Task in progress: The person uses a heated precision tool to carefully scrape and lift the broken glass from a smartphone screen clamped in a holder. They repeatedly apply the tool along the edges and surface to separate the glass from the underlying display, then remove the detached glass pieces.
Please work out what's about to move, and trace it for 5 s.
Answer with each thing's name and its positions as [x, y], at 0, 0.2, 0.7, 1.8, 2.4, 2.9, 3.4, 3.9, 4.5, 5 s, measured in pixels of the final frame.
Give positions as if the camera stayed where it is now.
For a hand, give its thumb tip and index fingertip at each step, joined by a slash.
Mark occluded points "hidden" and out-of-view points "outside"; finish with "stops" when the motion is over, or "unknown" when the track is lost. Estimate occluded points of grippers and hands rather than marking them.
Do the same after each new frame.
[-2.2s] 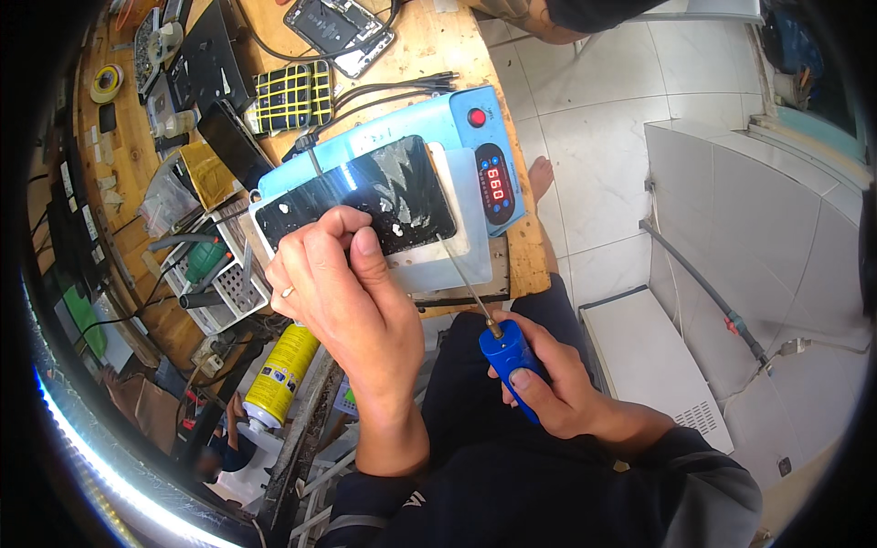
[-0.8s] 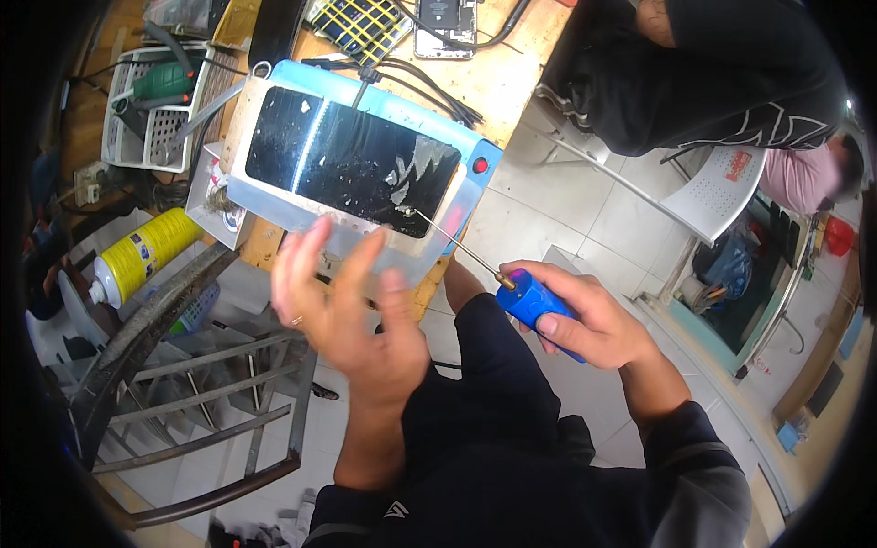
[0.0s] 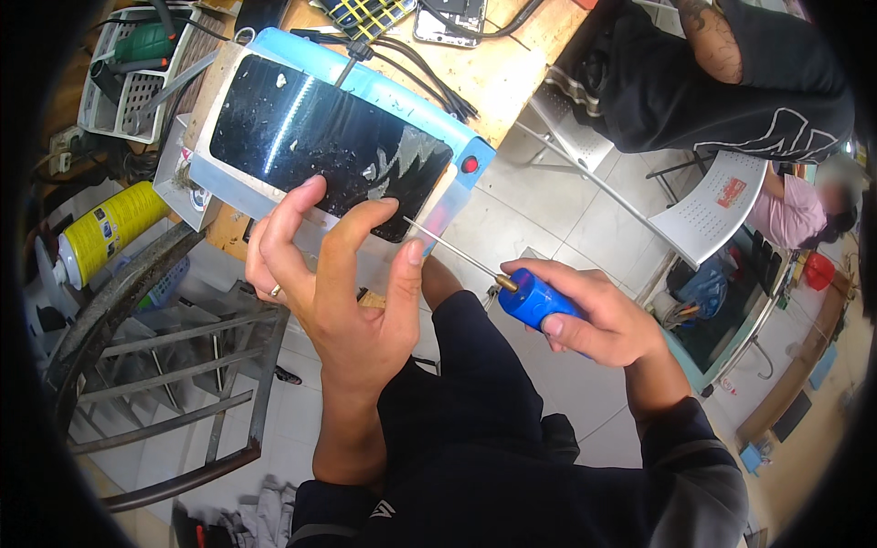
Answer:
blue rotary tool with metal rod: [534, 301] [537, 303] [536, 305] [553, 285] [556, 282] [560, 269] [565, 265] [549, 271] [557, 262] [561, 261]
left hand: [411, 245]/[387, 213] [390, 237]/[380, 210] [375, 231]/[371, 208] [383, 231]/[378, 211] [379, 233]/[378, 212] [378, 235]/[375, 213] [377, 230]/[370, 220] [377, 227]/[363, 222] stops
right hand: [542, 327]/[512, 269] [545, 331]/[510, 268] [546, 334]/[507, 272] [563, 316]/[528, 250] [566, 311]/[531, 243] [568, 300]/[539, 239] [574, 293]/[541, 229] [560, 301]/[529, 238] [567, 291]/[537, 231] [570, 288]/[539, 228]

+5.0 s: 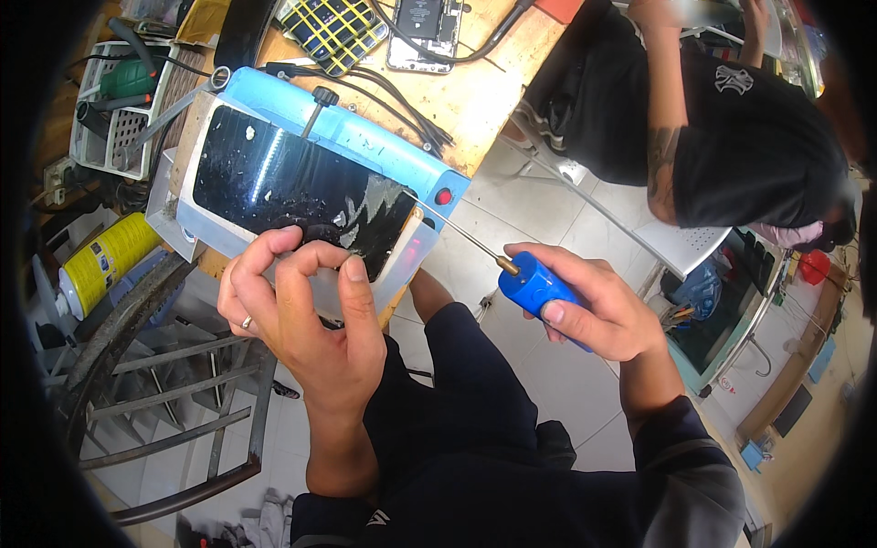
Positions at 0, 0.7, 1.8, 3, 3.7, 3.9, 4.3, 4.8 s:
blue rotary tool with metal rod: [534, 285] [541, 279] [508, 332] [499, 340] [503, 335] stops
left hand: [352, 265]/[337, 261] [352, 266]/[337, 263] [354, 261]/[340, 259] [381, 288]/[358, 241] [371, 284]/[349, 237] [370, 282]/[349, 236] [371, 282]/[349, 236] [364, 285]/[347, 236]
right hand: [542, 312]/[514, 253] [554, 302]/[519, 241] [518, 367]/[483, 299] [507, 364]/[475, 307] [510, 365]/[478, 302] stops

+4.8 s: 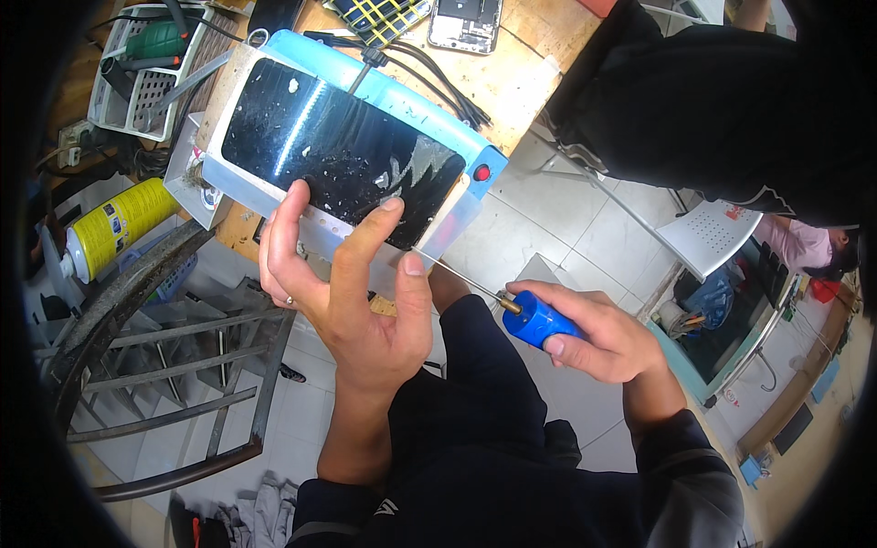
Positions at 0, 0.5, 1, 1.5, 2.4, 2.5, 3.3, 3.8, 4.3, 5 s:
blue rotary tool with metal rod: [537, 321] [537, 319] [541, 317] [535, 302] [539, 293] [533, 286] [535, 285] [530, 284] [527, 279] [529, 275]
left hand: [398, 259]/[386, 205] [409, 255]/[392, 207] [406, 219]/[390, 202] [370, 200]/[372, 154] [393, 192]/[382, 165] [385, 177]/[371, 153] [383, 177]/[372, 161] [367, 193]/[370, 167] [380, 201]/[368, 180] [386, 170]/[374, 151]
right hand: [546, 353]/[512, 288] [549, 353]/[512, 286] [549, 347]/[516, 278] [543, 334]/[517, 265] [547, 328]/[516, 254] [541, 320]/[513, 246] [541, 313]/[518, 255] [540, 313]/[511, 245] [536, 309]/[507, 234] [538, 304]/[512, 232]

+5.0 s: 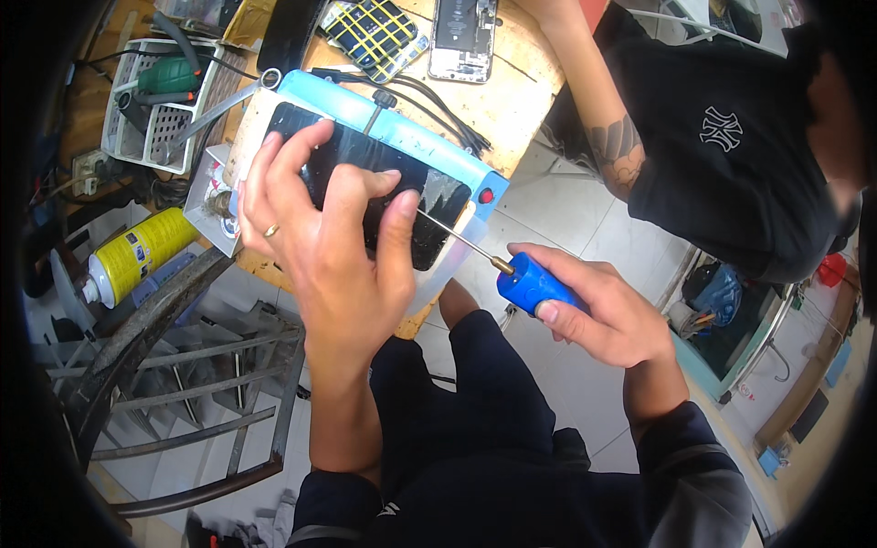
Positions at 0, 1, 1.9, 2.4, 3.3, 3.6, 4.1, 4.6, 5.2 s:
blue rotary tool with metal rod: [532, 286] [537, 280] [528, 288] [529, 291] [515, 196] [519, 190] [525, 192] [520, 192] [509, 187]
cracked black smartphone screen: [356, 166] [356, 166] [356, 166] [356, 166] [346, 186] [340, 184] [344, 188] [347, 186] [335, 189]
left hand: [397, 199]/[386, 183] [391, 187]/[378, 174] [386, 199]/[377, 168] [375, 190]/[356, 151] [440, 321]/[423, 217] [378, 294]/[352, 203] [347, 276]/[315, 175] [285, 194]/[263, 116] [169, 182]/[157, 145]
right hand: [541, 312]/[514, 248] [547, 310]/[518, 242] [538, 313]/[515, 251] [535, 318]/[516, 249] [434, 219]/[547, 152] [433, 205]/[548, 150] [433, 204]/[546, 155] [434, 207]/[545, 154] [427, 207]/[538, 149]

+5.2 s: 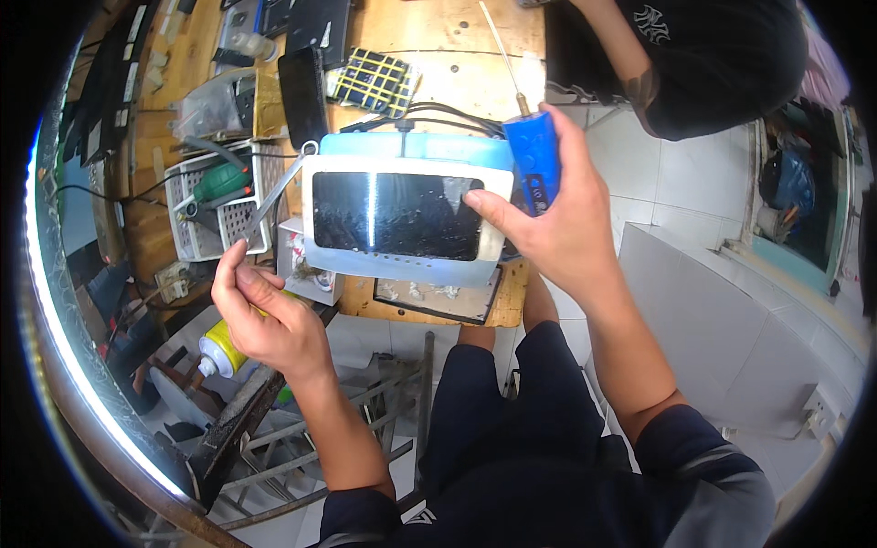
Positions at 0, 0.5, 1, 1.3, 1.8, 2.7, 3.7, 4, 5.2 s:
blue rotary tool with metal rod: [533, 153] [541, 169] [536, 175] [559, 170] [559, 148] [514, 333] [417, 351] [418, 353] [426, 352]
cracked black smartphone screen: [396, 214] [395, 216] [372, 229] [249, 288] [408, 222] [423, 201] stops
left hand: [257, 259]/[235, 235] [404, 246]/[399, 185] [310, 226]/[323, 205] [225, 283]/[227, 247] [373, 256]/[369, 254] [319, 261]/[325, 234] [348, 232]/[360, 205] [350, 233]/[360, 204] [359, 235]/[360, 211]
right hand: [475, 198]/[542, 112] [487, 210]/[545, 127] [496, 200]/[535, 140] [511, 186]/[545, 140] [511, 165]/[544, 115] [525, 349]/[497, 276] [420, 366]/[411, 313] [421, 368]/[413, 315] [427, 369]/[423, 314]

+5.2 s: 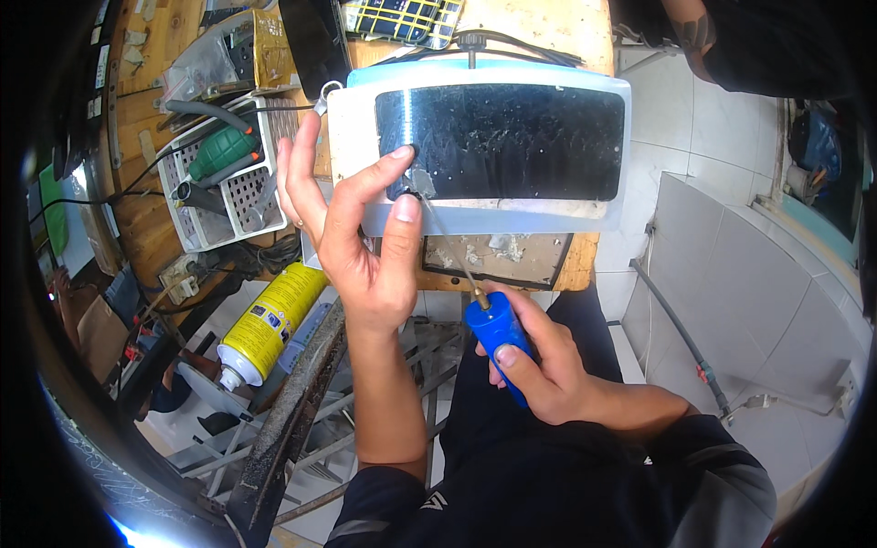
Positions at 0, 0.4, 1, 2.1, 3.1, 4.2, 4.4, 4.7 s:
blue rotary tool with metal rod: [496, 330] [496, 326] [502, 326] [509, 325] [507, 312] stops
left hand: [410, 192]/[409, 161] [406, 178]/[408, 160] [405, 174]/[402, 156] [426, 175]/[402, 161] [411, 206]/[407, 154] [410, 168]/[395, 156] [410, 150]/[388, 151] [425, 156]/[394, 159]
right hand: [500, 350]/[487, 283] [499, 348]/[487, 281] [506, 348]/[492, 282] [513, 346]/[499, 282] [510, 328]/[489, 269] stops

